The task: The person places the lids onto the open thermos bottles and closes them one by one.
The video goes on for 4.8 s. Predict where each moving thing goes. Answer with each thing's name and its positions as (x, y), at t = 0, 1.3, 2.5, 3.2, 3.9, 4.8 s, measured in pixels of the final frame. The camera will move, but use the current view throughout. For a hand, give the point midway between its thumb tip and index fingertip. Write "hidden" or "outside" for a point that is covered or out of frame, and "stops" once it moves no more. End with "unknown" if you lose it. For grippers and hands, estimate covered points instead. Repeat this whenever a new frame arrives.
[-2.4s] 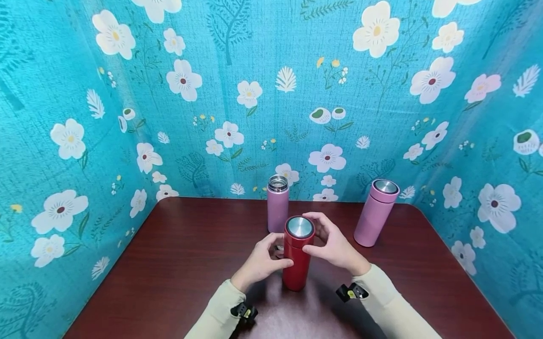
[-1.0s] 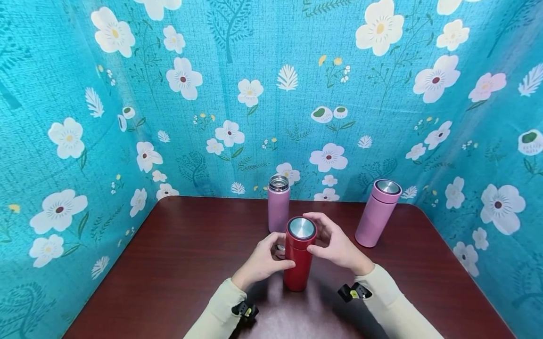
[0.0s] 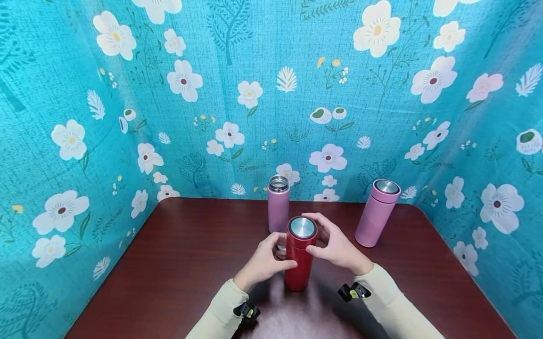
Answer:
right hand: (309, 232) (309, 233) (310, 234) (311, 232) (313, 231) (325, 244)

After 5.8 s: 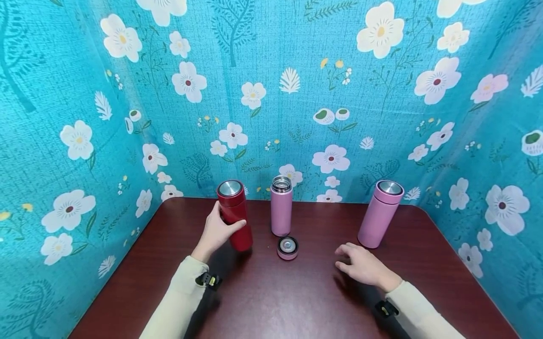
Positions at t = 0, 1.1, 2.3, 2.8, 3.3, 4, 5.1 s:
red thermos bottle: (238, 224) (227, 218) stops
red lid with steel top: (231, 192) (221, 189) stops
pink lid with steel top: (288, 248) (288, 248) (288, 248) (288, 248) (288, 247) (287, 247) (299, 249)
left hand: (242, 211) (230, 205) (241, 212) (269, 208) (280, 196) (285, 190) (284, 197)
right hand: (340, 260) (343, 263) (334, 259) (312, 252) (298, 249) (292, 248) (302, 251)

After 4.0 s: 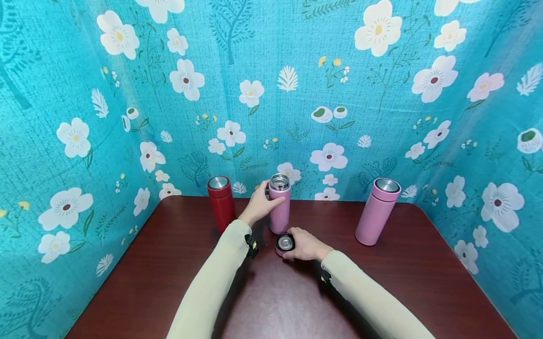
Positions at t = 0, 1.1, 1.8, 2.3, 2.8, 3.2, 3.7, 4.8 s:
pink thermos bottle: (279, 205) (277, 210) (273, 231) (283, 248) (290, 254) stops
pink lid with steel top: (285, 245) (297, 247) (316, 247) (323, 244) (326, 238) (328, 229) (327, 222) (309, 218)
left hand: (283, 189) (282, 195) (279, 215) (290, 233) (298, 239) (301, 240) (296, 241) (293, 243)
right hand: (290, 246) (300, 248) (318, 248) (325, 243) (329, 239) (330, 227) (330, 222) (317, 220)

